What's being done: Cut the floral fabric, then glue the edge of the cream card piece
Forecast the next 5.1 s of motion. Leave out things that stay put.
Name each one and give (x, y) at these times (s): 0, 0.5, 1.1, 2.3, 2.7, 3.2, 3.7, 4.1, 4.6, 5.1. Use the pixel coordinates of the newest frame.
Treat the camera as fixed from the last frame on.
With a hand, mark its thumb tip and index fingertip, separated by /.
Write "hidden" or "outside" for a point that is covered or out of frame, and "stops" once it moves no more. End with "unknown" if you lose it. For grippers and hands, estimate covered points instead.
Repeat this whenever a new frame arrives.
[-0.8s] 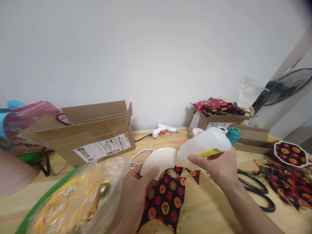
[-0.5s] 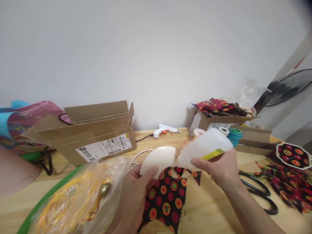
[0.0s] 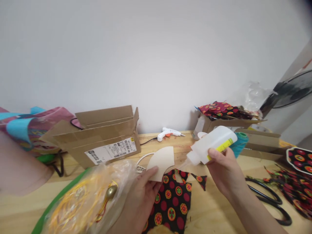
cream fan-shaped card piece: (161, 161) (153, 164) (157, 169) (158, 169) (158, 170) (159, 170) (163, 172) (168, 178) (169, 179) (170, 181)
translucent glue bottle with yellow label: (213, 145) (209, 148) (201, 161) (196, 160) (196, 165) (200, 156) (208, 151) (202, 161) (202, 163) (204, 156)
left hand: (159, 167)/(156, 164) (160, 168)/(158, 163) (164, 171)/(162, 163) (164, 172)/(163, 167) (165, 172)/(162, 168) (165, 172)/(163, 169) (168, 175)/(168, 168) (173, 181)/(173, 177) (173, 184)/(175, 178) (174, 186)/(176, 181)
right hand: (207, 148)/(205, 143) (196, 154)/(199, 148) (181, 169)/(191, 161) (181, 173)/(189, 166) (181, 176)/(188, 167) (186, 166)/(192, 161) (193, 160)/(195, 153) (187, 176)/(194, 168) (189, 178)/(193, 167) (191, 166)/(195, 158)

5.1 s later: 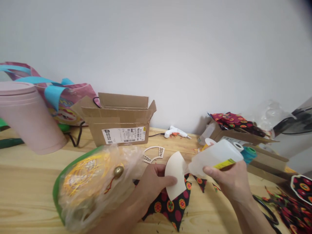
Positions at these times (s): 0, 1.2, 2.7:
cream fan-shaped card piece: (175, 174) (175, 172) (163, 157)
translucent glue bottle with yellow label: (215, 158) (211, 162) (196, 141)
left hand: (179, 180)/(181, 175) (179, 177)/(180, 172) (167, 160)/(166, 151)
right hand: (201, 165)/(205, 159) (200, 174)/(201, 163) (190, 147)/(190, 152)

